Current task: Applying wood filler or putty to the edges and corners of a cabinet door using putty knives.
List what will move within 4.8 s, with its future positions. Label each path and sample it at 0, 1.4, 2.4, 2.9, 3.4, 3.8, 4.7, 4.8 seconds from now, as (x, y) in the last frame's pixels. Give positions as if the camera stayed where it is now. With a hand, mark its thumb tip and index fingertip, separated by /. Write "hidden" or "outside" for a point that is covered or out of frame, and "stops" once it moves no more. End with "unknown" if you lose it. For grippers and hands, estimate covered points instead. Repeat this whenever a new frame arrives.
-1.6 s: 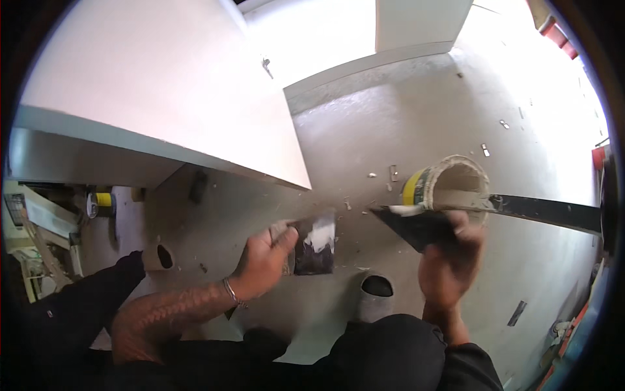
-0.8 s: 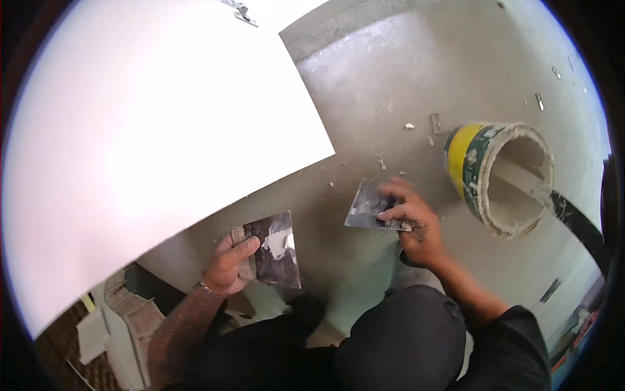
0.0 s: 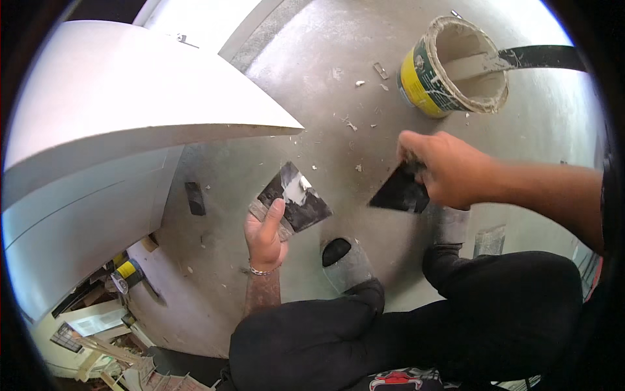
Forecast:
wide putty knife with a blob of white filler: (291, 202) (321, 175) (316, 160) (319, 157) (318, 158) (321, 155) (315, 164) (313, 172)
wide dark steel putty knife: (403, 188) (316, 116) (309, 107) (298, 100) (301, 116) (301, 105) (341, 80) (362, 119)
left hand: (279, 200)/(279, 180) (317, 175)/(322, 165) (318, 159)/(316, 149) (319, 159)/(319, 149) (319, 159)/(318, 148) (320, 159)/(321, 146) (310, 163)/(313, 150) (304, 168)/(308, 156)
right hand: (420, 177)/(401, 153) (292, 131)/(346, 79) (281, 121)/(334, 75) (277, 110)/(332, 64) (285, 123)/(326, 85) (275, 115)/(352, 65) (316, 93)/(368, 54) (341, 120)/(376, 84)

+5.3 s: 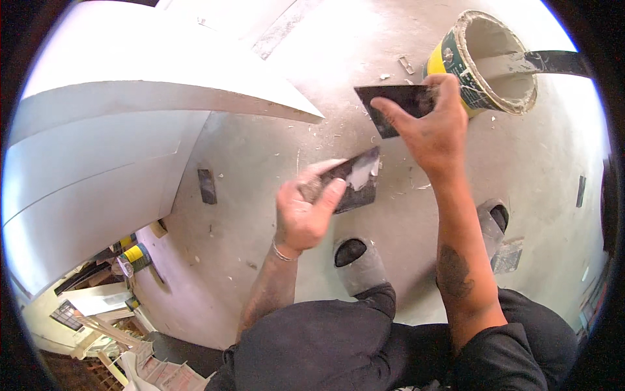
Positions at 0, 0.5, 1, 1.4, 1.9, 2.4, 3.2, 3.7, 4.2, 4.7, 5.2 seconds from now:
wide putty knife with a blob of white filler: (347, 183) (319, 153) (327, 149) (324, 149) (330, 144) (329, 144) (329, 149) (332, 158) (330, 146) (331, 145) (333, 142)
wide dark steel putty knife: (398, 106) (313, 94) (306, 78) (291, 77) (328, 98) (332, 108) (343, 82) (343, 85) (328, 112) (342, 95) (352, 98)
left hand: (331, 169)/(334, 150) (326, 147)/(327, 138) (328, 143)/(326, 131) (330, 144)/(329, 133) (330, 141)/(327, 130) (332, 139)/(326, 128) (326, 146)/(326, 131) (332, 153)/(329, 138) (336, 141)/(332, 133) (333, 139)/(330, 127) (335, 140)/(332, 124)
right hand: (372, 107)/(415, 84) (281, 103)/(348, 68) (275, 99)/(337, 38) (272, 92)/(344, 33) (302, 112)/(355, 67) (316, 106)/(359, 73) (315, 97)/(371, 55) (324, 99)/(360, 65) (320, 112)/(347, 87) (318, 104)/(363, 69) (337, 104)/(369, 76)

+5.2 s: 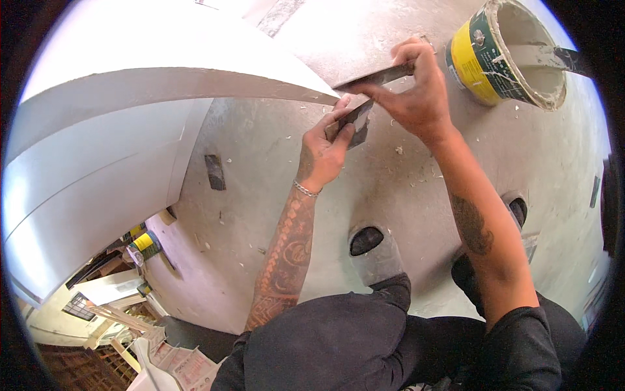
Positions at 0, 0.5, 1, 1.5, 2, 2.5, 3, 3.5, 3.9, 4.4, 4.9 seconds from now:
wide putty knife with a blob of white filler: (353, 124) (350, 128) (356, 122) (350, 126) (354, 123) (320, 170) (329, 178) (354, 143) (351, 132) stops
wide dark steel putty knife: (376, 77) (347, 88) (370, 49) (346, 87) outside (403, 126) (375, 121) (371, 105) (378, 70) (363, 104) (368, 95)
left hand: (356, 122)/(352, 105) (352, 125)/(348, 112) (352, 121)/(351, 106) (355, 120)/(349, 108) (350, 125)/(351, 112) (302, 158)/(311, 133) (323, 172)/(320, 154) (356, 139)/(356, 126) (348, 126)/(344, 111) (350, 130)/(348, 117) (352, 128)/(349, 114)
right hand: (359, 84)/(395, 54) (331, 83)/(391, 53) (339, 64)/(397, 28) (335, 86)/(373, 55) outside (386, 123)/(405, 90) (368, 131)/(389, 100) (357, 104)/(389, 86) (363, 78)/(397, 60) (355, 103)/(379, 84) (352, 101)/(384, 74)

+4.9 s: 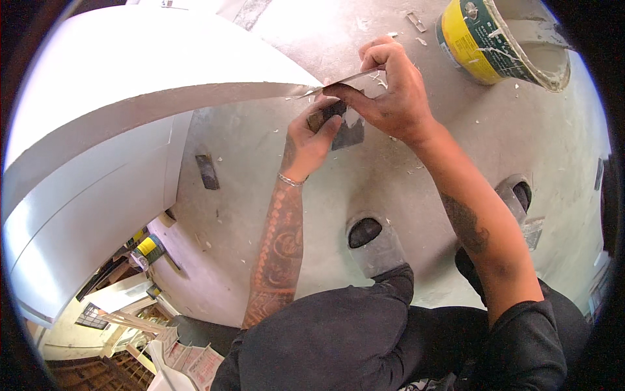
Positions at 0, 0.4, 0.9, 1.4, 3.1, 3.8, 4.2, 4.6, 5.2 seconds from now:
wide putty knife with a blob of white filler: (339, 124) (344, 119) (340, 127) (341, 130) (312, 174) (293, 163) (298, 160) (305, 160) (308, 163)
wide dark steel putty knife: (350, 81) (369, 40) (341, 82) (351, 68) (379, 123) (379, 104) (339, 82) (321, 72) (310, 80)
left hand: (338, 116)/(335, 102) (339, 115)/(336, 98) (335, 121)/(334, 106) (338, 125)/(336, 108) (284, 161)/(301, 143) (273, 157)/(282, 141) (278, 154)/(288, 140) (286, 155)/(295, 141) (289, 157)/(297, 140)
right hand: (334, 89)/(366, 57) (351, 51)/(385, 29) (345, 89)/(360, 72) (338, 75)/(367, 45) (371, 118)/(374, 85) (384, 84)/(378, 69) (363, 83)/(351, 77) (345, 64)/(326, 57) (341, 83)/(323, 74)

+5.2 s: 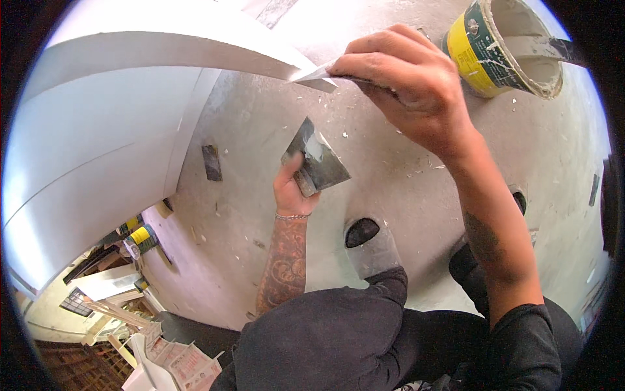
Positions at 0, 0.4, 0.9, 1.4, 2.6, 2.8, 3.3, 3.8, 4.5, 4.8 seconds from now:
wide putty knife with a blob of white filler: (313, 159) (317, 157) (316, 157) (318, 158) (324, 145) (345, 162) (339, 162) (331, 164) (309, 166) (310, 161)
wide dark steel putty knife: (330, 73) (346, 83) (342, 80) (336, 70) (355, 124) (358, 109) (349, 83) (387, 150) (354, 88) (348, 83)
left hand: (296, 152)/(306, 137) (297, 150)/(307, 136) (299, 151)/(308, 135) (300, 152)/(309, 136) (307, 140)/(315, 125) (325, 148)/(334, 133) (328, 150)/(335, 140) (315, 149)/(331, 137) (291, 156)/(304, 142) (292, 153)/(304, 138)
right hand: (356, 80)/(342, 69) (367, 83)/(355, 77) (369, 85)/(354, 77) (362, 78)/(352, 68) (377, 131)/(359, 126) (379, 125)/(357, 117) (375, 92)/(353, 83) (381, 137)/(373, 125) (375, 99)/(359, 90) (376, 97)/(359, 86)

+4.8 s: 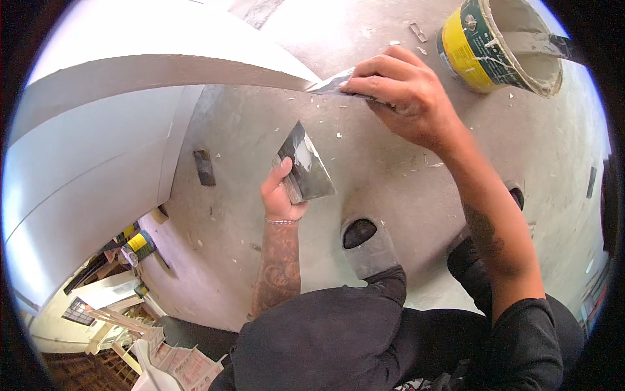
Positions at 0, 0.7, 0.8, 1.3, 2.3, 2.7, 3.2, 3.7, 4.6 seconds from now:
wide putty knife with a blob of white filler: (303, 164) (309, 164) (309, 165) (311, 169) (292, 167) (285, 166) (290, 171) (328, 173) (366, 159)
wide dark steel putty knife: (339, 84) (343, 84) (337, 80) (321, 82) (363, 120) (343, 116) (320, 115) (348, 139) (418, 171)
left hand: (284, 157)/(296, 141) (291, 157)/(302, 141) (290, 158)/(302, 142) (294, 162)/(305, 147) (276, 158)/(285, 149) (271, 162)/(280, 149) (272, 159)/(282, 151) (313, 154)/(324, 147) (355, 142)/(369, 130)
right hand: (369, 97)/(351, 86) (364, 87)/(350, 83) (364, 85)/(348, 78) (355, 83)/(337, 73) (364, 100)/(359, 105) (350, 100)/(345, 105) (330, 84)/(315, 88) (402, 168)/(376, 155) (454, 183)/(426, 168)

